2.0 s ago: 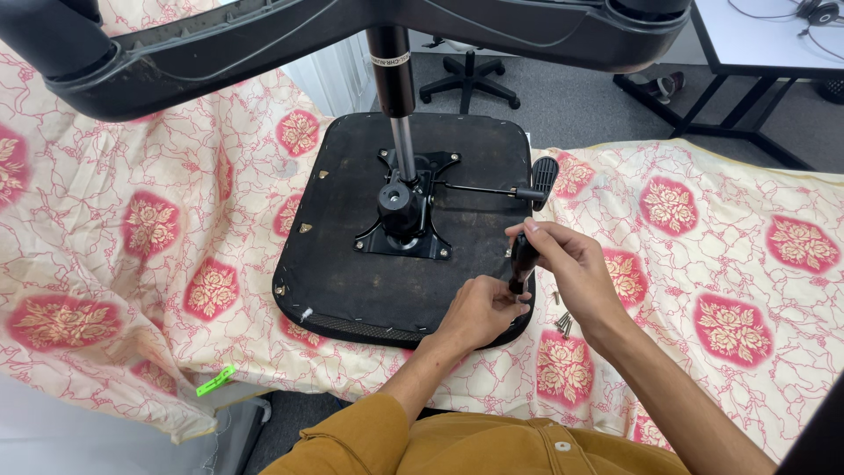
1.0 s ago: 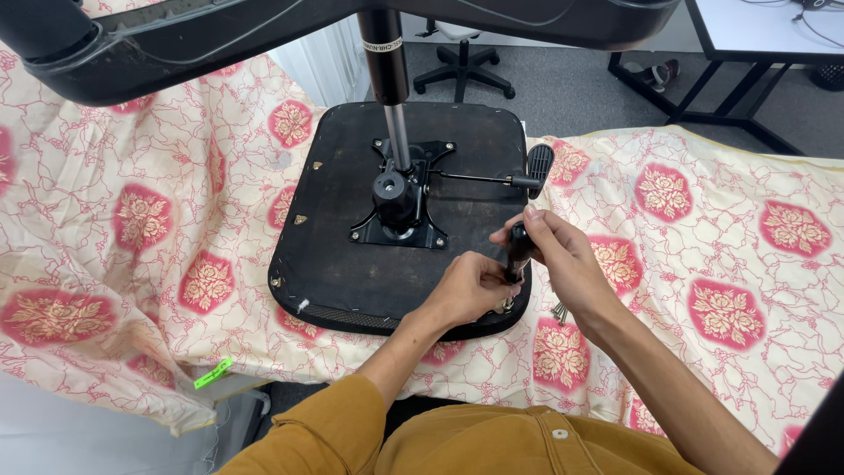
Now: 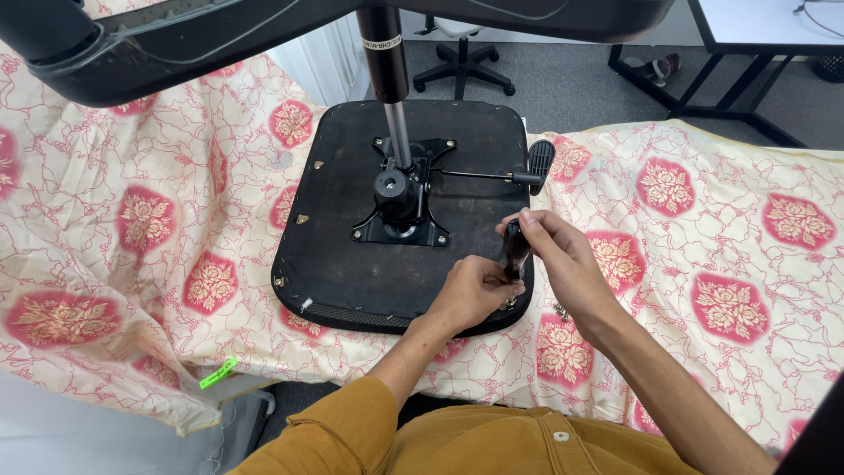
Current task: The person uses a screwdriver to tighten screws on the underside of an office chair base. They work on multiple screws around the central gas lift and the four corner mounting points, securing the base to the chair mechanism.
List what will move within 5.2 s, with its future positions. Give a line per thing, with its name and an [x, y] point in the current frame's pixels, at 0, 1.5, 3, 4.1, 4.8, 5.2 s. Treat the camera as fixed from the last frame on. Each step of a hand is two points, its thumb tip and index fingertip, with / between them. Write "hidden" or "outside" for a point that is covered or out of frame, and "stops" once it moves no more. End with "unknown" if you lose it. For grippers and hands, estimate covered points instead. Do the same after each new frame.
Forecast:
right hand: [529, 216]/[503, 231] [548, 207]/[507, 227] [523, 211]/[503, 219] [548, 192]/[512, 214] [519, 206]/[501, 204] [534, 198]/[506, 206]

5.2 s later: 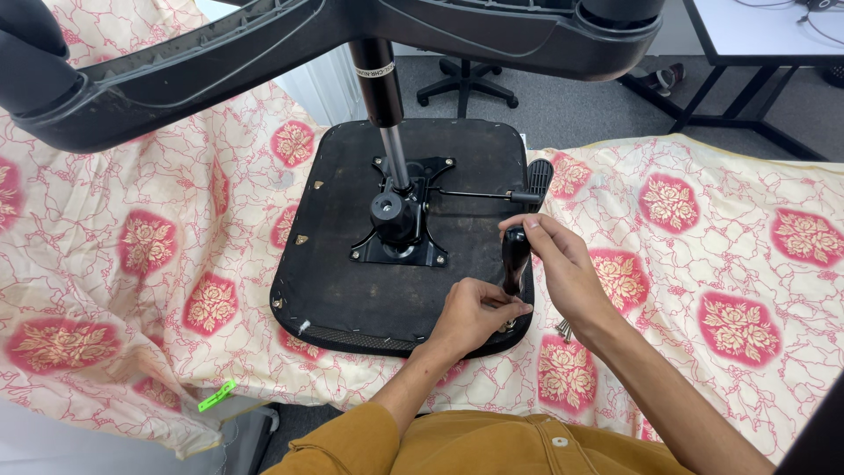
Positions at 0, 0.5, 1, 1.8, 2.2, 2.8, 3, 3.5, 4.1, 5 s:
right hand: [531, 222]/[502, 229] [507, 234]/[497, 234] [519, 225]/[497, 228] [519, 227]/[502, 221] [514, 228]/[498, 227] [515, 236]/[494, 240] [515, 233]/[497, 250] [522, 225]/[493, 239] stops

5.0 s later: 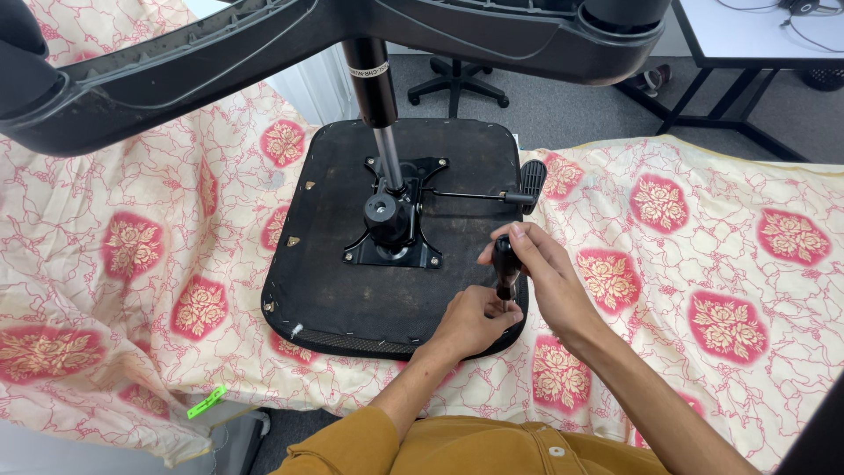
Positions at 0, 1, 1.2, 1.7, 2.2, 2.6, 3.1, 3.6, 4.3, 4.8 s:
right hand: [521, 229]/[492, 245] [514, 234]/[477, 256] [521, 228]/[490, 264] [522, 229]/[505, 248] [510, 235]/[493, 235] [511, 234]/[494, 233] [505, 237]/[484, 240] [494, 241]/[484, 242] [493, 241]/[473, 250] [510, 231]/[482, 249]

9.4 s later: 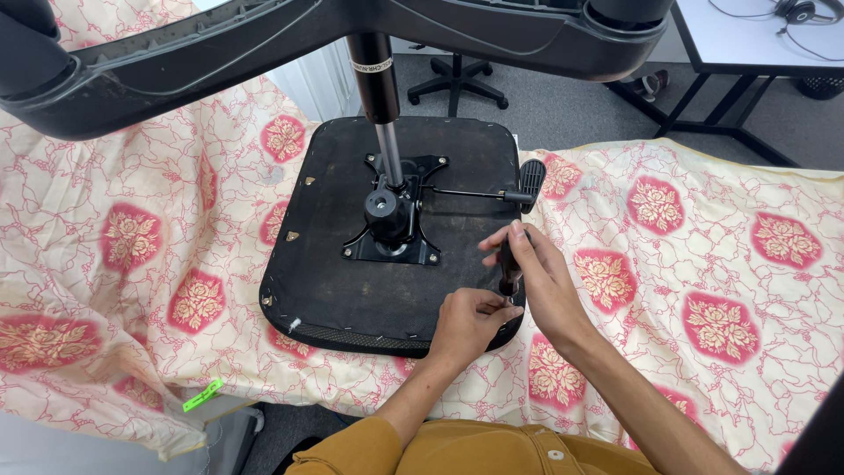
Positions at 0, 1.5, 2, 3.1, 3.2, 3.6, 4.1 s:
black-handled screwdriver: [508, 267] [491, 272] stops
right hand: [520, 228]/[490, 247] [501, 233]/[468, 256] [493, 241]/[466, 242] [506, 234]/[476, 252] [508, 230]/[472, 263] [492, 244]/[471, 257] [503, 237]/[482, 256]

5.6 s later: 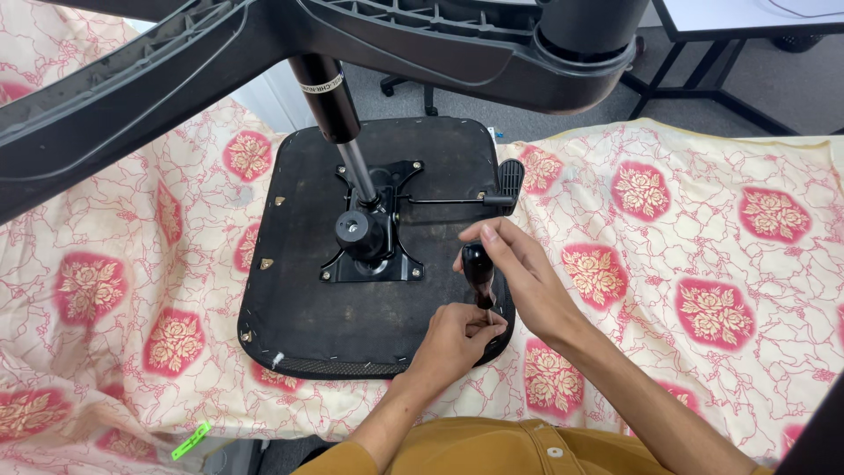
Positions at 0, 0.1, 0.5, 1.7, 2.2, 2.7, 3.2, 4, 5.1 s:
black-handled screwdriver: [479, 276] [477, 280] [470, 286] [478, 284] [478, 282] [477, 285] [498, 271] [477, 294] [484, 283]
right hand: [489, 231]/[464, 245] [477, 242]/[466, 252] [470, 257]/[449, 264] [484, 257]/[455, 253] [489, 249]/[466, 259] [479, 257]/[470, 267] [516, 218]/[481, 241] [484, 255]/[453, 266] [490, 251]/[462, 260]

